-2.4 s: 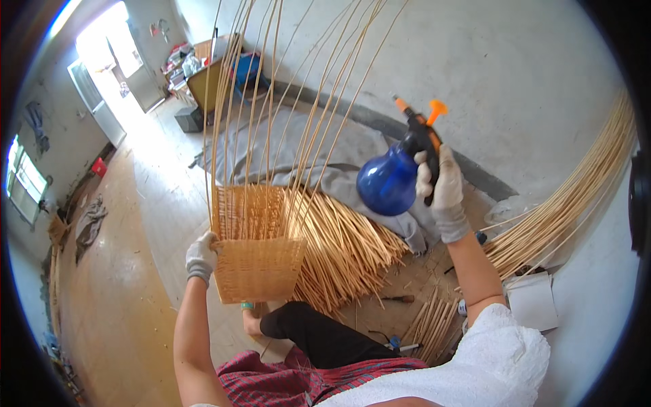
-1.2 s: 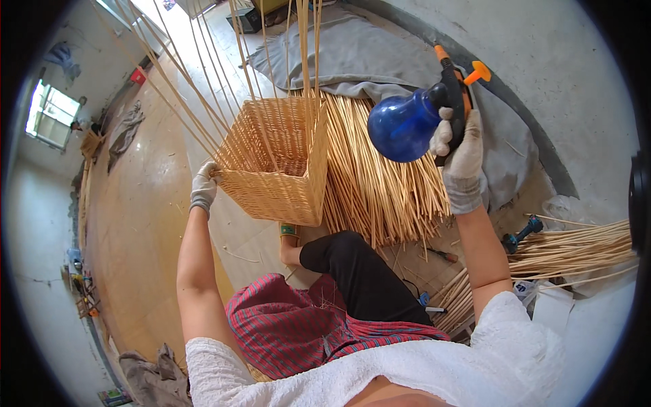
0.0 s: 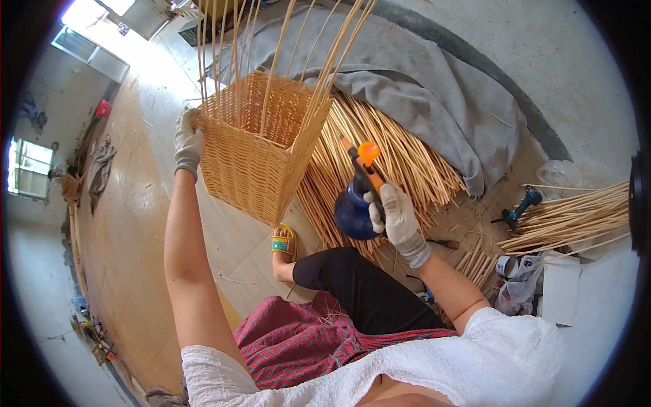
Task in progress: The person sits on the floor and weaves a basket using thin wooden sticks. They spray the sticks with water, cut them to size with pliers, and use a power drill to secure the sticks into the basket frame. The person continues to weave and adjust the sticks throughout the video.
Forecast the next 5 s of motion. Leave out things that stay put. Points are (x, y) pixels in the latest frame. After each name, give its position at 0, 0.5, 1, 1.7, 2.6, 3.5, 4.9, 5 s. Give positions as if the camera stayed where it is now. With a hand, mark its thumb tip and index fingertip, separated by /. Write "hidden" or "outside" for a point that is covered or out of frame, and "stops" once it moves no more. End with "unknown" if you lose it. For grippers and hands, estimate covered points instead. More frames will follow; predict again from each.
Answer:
woven wicker basket with upright stakes: (260, 144) (258, 137) (258, 137) (259, 136) (228, 187) (197, 246) stops
blue spray bottle with orange pump: (360, 201) (379, 172) (389, 127) (385, 81) (431, 259) (496, 218) (502, 224) (502, 224)
left hand: (197, 127)/(196, 110) (277, 145)/(255, 118) (237, 149)/(233, 132) (232, 152)/(223, 135) (209, 232)/(200, 231) (196, 297)/(176, 292) (311, 304)/(299, 290) (318, 294)/(312, 283)
right hand: (387, 185)/(372, 195) (415, 153)/(393, 162) (439, 113)/(406, 124) (457, 68)/(416, 73) (434, 264)/(440, 253) (500, 217)/(507, 220) (428, 251)/(429, 243) (424, 236)/(426, 223)

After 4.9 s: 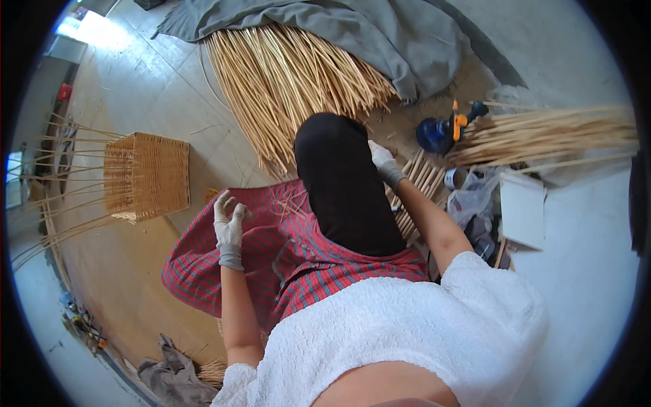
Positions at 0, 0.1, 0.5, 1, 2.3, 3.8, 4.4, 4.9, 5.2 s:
large gray cloth: (356, 31) (356, 31) (349, 11) (347, 15) (383, 25) stops
left hand: (239, 205)/(228, 193) (246, 194)/(241, 185) (321, 122)/(322, 113) (358, 108)/(358, 96) (322, 111)/(315, 105) (329, 94)/(328, 94) (336, 95)/(329, 97) (326, 92)/(329, 85) (329, 95)/(326, 86)
right hand: (359, 151)/(361, 145) (353, 135)/(354, 124) (387, 72)/(397, 59) (419, 41)/(421, 33) (360, 92)/(364, 79) (331, 78)/(327, 79) (334, 83)/(334, 81) stops

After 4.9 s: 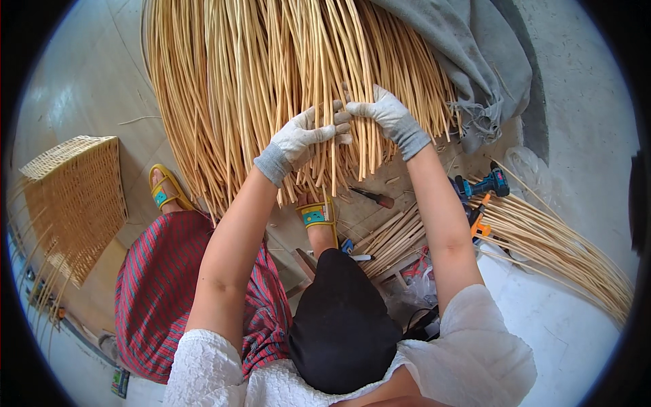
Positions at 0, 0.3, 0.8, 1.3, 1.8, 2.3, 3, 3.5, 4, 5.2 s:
bundle of long thin wicker sticks: (344, 86) (341, 89) (335, 88) (324, 80) (314, 79) (307, 82) (323, 84) stops
left hand: (335, 127)/(339, 104) (337, 130)/(334, 100) (333, 131)/(332, 109) (350, 132)/(310, 105) (337, 129)/(336, 123) (329, 131)/(329, 125) (345, 129)/(341, 110) (347, 128)/(346, 127) (338, 131)/(339, 121) (339, 133)/(341, 132)
right hand: (350, 106)/(347, 88) (350, 106)/(347, 92) (345, 110)/(339, 98) (332, 111)/(333, 108) (336, 106)/(336, 94) (343, 109)/(355, 87) (358, 92)/(374, 77) (351, 97)/(360, 88) (362, 107)/(359, 96) (327, 107)/(343, 112)

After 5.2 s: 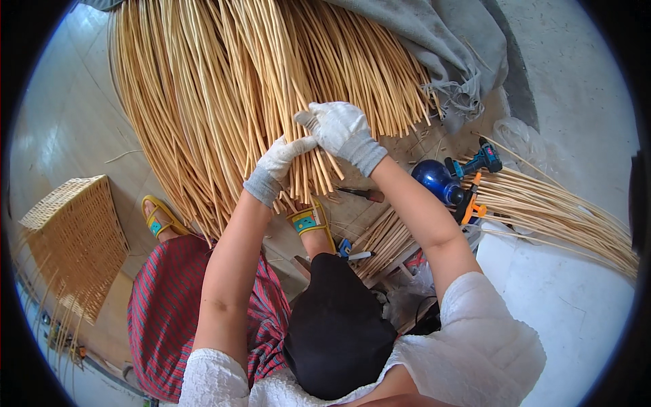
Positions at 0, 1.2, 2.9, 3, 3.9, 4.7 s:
bundle of long thin wicker sticks: (287, 92) (281, 87) outside outside hidden outside
left hand: (312, 138)/(315, 135) (322, 140)/(326, 137) outside outside (220, 399)/(209, 393) outside
right hand: (295, 114)/(314, 115) (319, 123)/(320, 107) (207, 373)/(173, 351) (209, 405)/(170, 384) unknown

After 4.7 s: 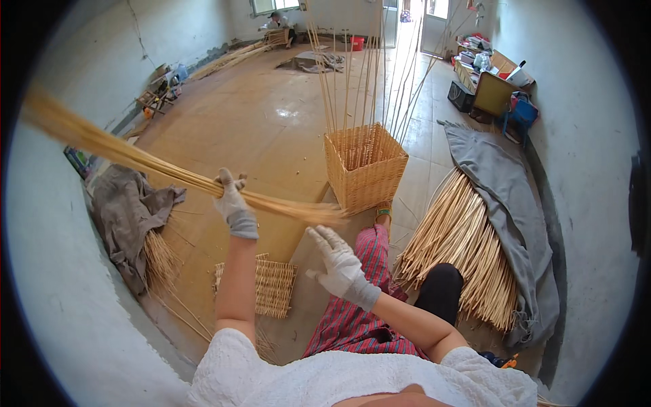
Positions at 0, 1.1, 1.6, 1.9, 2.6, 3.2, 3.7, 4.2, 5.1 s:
bundle of long thin wicker sticks: (173, 171) (421, 305) (424, 308) (429, 305) (438, 304) (467, 318) (397, 312) (442, 319) (442, 319)
red-handled cutting pliers: hidden hidden hidden (410, 376) (435, 337) (426, 232) (427, 234) (441, 225) (433, 224)
left hand: (225, 170)/(230, 181) (392, 328)/(391, 321) (400, 328)/(398, 321) (397, 326)/(397, 320) (398, 323)/(398, 316) (422, 329)/(427, 320) (437, 314)/(438, 303) (392, 253)/(396, 262) (395, 264)/(400, 274)
right hand: (311, 270)/(312, 227) (467, 323)/(471, 317) (400, 375)/(401, 372) (420, 376)/(416, 377) (431, 337)/(438, 330) (418, 230)/(421, 219) (414, 243)/(410, 239) (427, 227)/(433, 220) (419, 229)/(429, 215)

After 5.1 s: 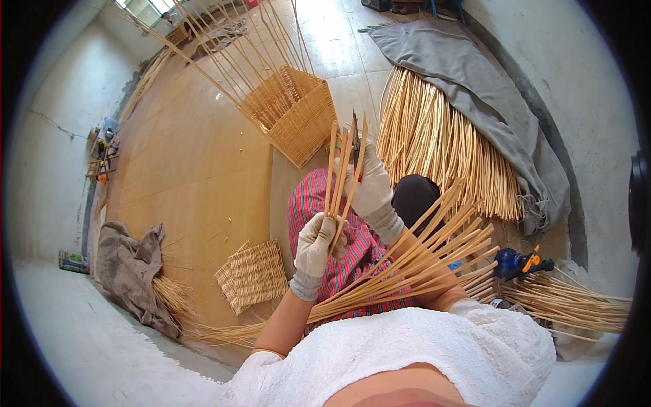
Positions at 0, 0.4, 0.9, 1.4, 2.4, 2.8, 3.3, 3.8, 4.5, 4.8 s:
red-handled cutting pliers: (356, 151) (356, 158) (363, 166) (386, 166) (366, 169) (360, 182) (361, 148) (355, 166) (364, 173) (370, 164)
left hand: (327, 217)/(342, 224) (326, 216)/(343, 223) (331, 224)/(349, 233) (358, 225)/(361, 211) (325, 218)/(334, 231) (323, 218)/(333, 228) (330, 223)/(343, 234) (334, 226)/(345, 235) (391, 252)/(395, 244) (390, 285)/(386, 269)
right hand: (340, 165)/(348, 143) (344, 173)/(347, 155) (346, 180)/(349, 168) (359, 172)/(358, 175) (353, 183)/(358, 157) (345, 188)/(352, 177) (347, 155)/(357, 141) (346, 172)/(350, 163) (348, 180)/(351, 176) (351, 175)/(355, 174)

